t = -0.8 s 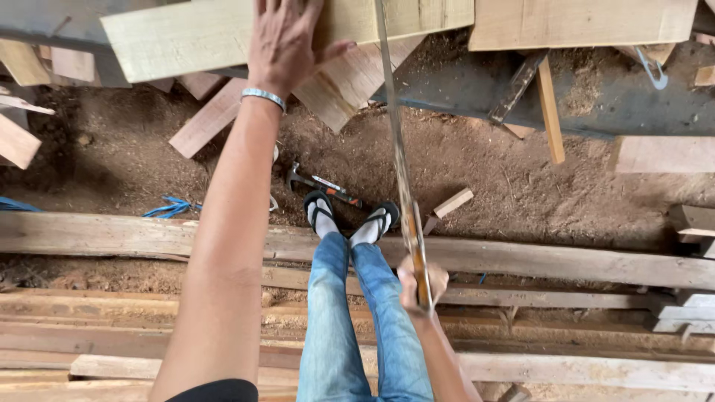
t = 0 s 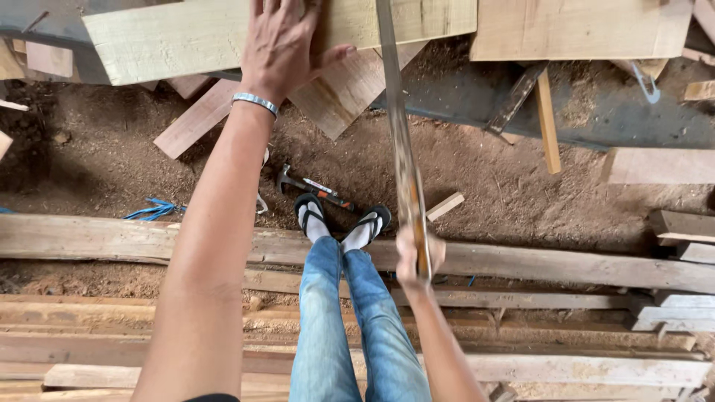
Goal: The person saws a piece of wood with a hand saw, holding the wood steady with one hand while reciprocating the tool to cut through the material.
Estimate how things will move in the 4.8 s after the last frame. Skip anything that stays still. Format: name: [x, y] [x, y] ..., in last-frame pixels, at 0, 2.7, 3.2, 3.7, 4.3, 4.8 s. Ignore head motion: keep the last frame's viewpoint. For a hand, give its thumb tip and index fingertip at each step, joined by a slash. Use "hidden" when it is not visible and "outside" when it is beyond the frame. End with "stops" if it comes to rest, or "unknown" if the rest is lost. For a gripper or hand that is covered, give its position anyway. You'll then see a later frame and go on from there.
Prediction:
hand saw with wooden handle: [406, 168] [406, 161] [407, 185] [424, 140] [555, 230] [452, 310]
long pale yellow wooden plank: [285, 31] hidden hidden hidden [283, 201] [154, 378]
right hand: [404, 243]/[399, 244] [412, 245]/[405, 247] [414, 271]/[409, 269] [433, 223]/[431, 242] [571, 384]/outside outside

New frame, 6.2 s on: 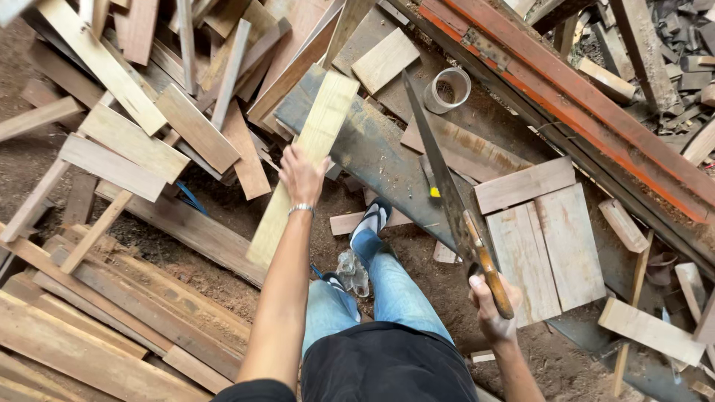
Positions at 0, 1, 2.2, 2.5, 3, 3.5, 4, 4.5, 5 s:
hand saw with wooden handle: [456, 207] [425, 205] [448, 115] [417, 104] [395, 94] stops
long pale yellow wooden plank: [303, 170] [299, 99] [316, 108] [317, 106] [317, 105] [316, 104] [316, 110] [313, 105] [320, 105]
left hand: [328, 161]/[294, 146] [331, 97]/[295, 68] [348, 94]/[322, 70] [348, 95]/[325, 70] [330, 69]/[322, 72] [329, 68]/[321, 71] [321, 69]/[301, 61] [321, 68]/[312, 63] [353, 85]/[317, 69]
right hand: [478, 280]/[479, 298] [431, 279]/[426, 296] [486, 166]/[490, 170] [459, 151]/[464, 154] [421, 139]/[435, 142] [427, 138]/[436, 141] [437, 141]/[444, 142] stops

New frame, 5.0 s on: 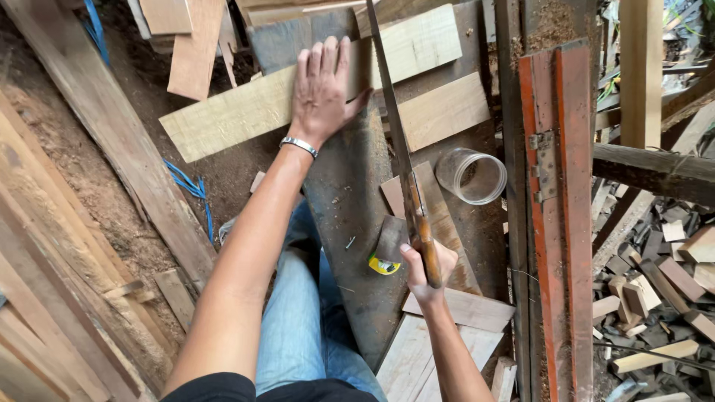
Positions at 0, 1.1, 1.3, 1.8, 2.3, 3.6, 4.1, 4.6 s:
hand saw with wooden handle: [403, 156] [412, 175] [411, 172] [402, 172] [406, 169] [409, 167] [407, 152] [408, 151]
long pale yellow wooden plank: [313, 85] [304, 91] [306, 91] [302, 94] [310, 94] [311, 97] stops
left hand: [371, 92]/[339, 38] [365, 105]/[339, 50] [364, 106]/[338, 52] [362, 109]/[341, 54] [361, 109]/[347, 62] [358, 102]/[346, 71] stops
right hand: [409, 248]/[414, 254] [422, 261]/[426, 269] [419, 253]/[422, 261] [406, 245]/[409, 251] [408, 242]/[410, 245] [418, 240]/[418, 248] [414, 224]/[416, 233] [414, 213]/[416, 224]

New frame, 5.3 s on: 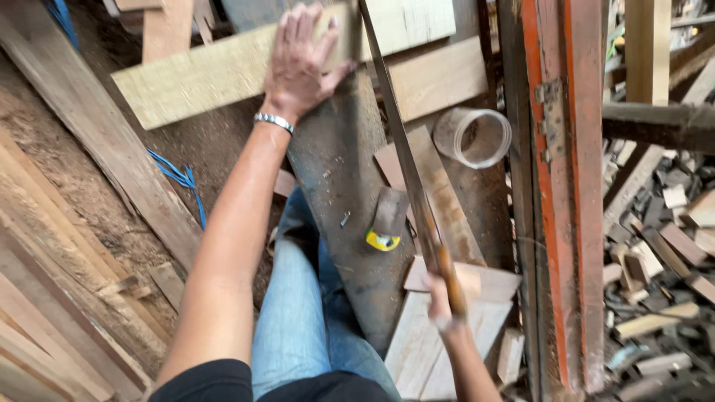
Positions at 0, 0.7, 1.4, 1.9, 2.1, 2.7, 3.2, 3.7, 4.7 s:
hand saw with wooden handle: [410, 173] [401, 127] [410, 180] [408, 174] [394, 115] [407, 188] [405, 198] [396, 115] [413, 174]
long pale yellow wooden plank: [287, 54] [289, 69] [290, 54] [284, 59] [288, 71] [286, 65] [287, 70] [292, 65] [290, 63]
left hand: [348, 70]/[331, 31] [346, 69]/[331, 38] [352, 67]/[336, 29] [344, 71]/[327, 35] [342, 71]/[329, 36] [346, 70]/[332, 29] [346, 72]/[331, 33] [349, 90]/[338, 50] [345, 69]/[331, 29]
right hand: [425, 260]/[424, 262] [417, 211]/[416, 222] [418, 265]/[418, 255] [429, 262]/[425, 257] [407, 185]/[407, 194] [417, 251]/[424, 252] [415, 259]/[417, 248] [402, 180]/[399, 188] [427, 260]/[428, 258]

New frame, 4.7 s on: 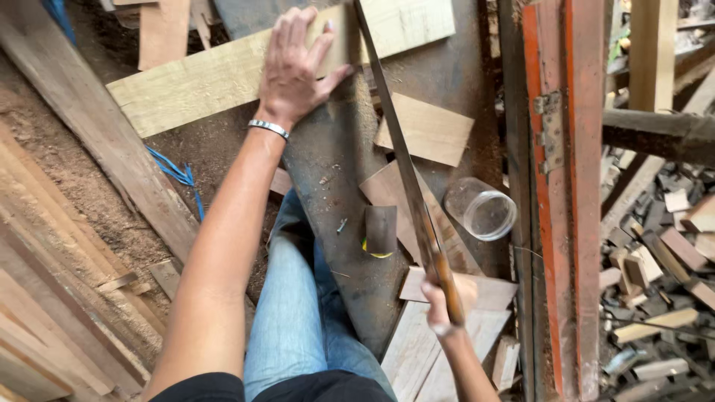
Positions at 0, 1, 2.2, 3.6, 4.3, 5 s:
hand saw with wooden handle: [410, 179] [405, 169] [407, 177] [390, 109] [402, 142] [404, 130]
left hand: [342, 66]/[328, 25] [345, 70]/[327, 33] [340, 69]/[326, 30] outside [347, 61]/outside [349, 76]/[332, 28]
right hand: [422, 267]/[423, 264] [412, 253]/[416, 251] [420, 250]/[419, 249] [395, 193]/[406, 200] [416, 231]/[419, 234] [421, 221]/[422, 225]

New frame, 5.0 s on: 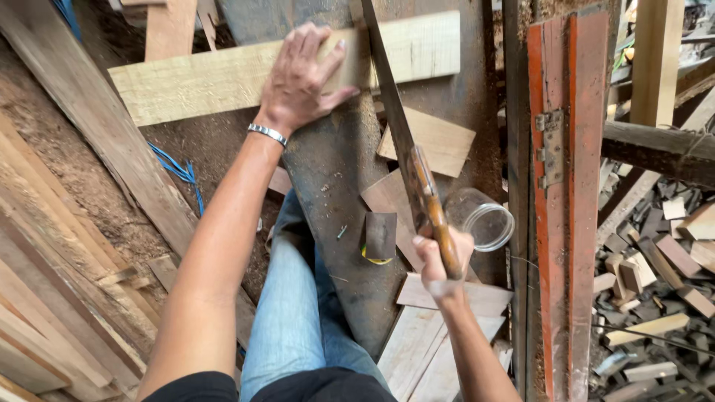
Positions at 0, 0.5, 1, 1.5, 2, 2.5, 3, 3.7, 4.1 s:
hand saw with wooden handle: [407, 151] [422, 184] [410, 139] [399, 134] [396, 126] [408, 154] [413, 144] [398, 101] [386, 83]
left hand: [354, 94]/[339, 50] [351, 86]/[335, 45] [354, 90]/[338, 49] [332, 23]/[324, 32] outside outside outside stops
right hand: [421, 240]/[421, 244] [442, 279]/[444, 287] [430, 222]/[431, 233] [411, 225]/[414, 235] [412, 230]/[416, 238] [432, 267]/[437, 274] [440, 245]/[438, 248] [416, 211]/[419, 213] [411, 196]/[414, 211]

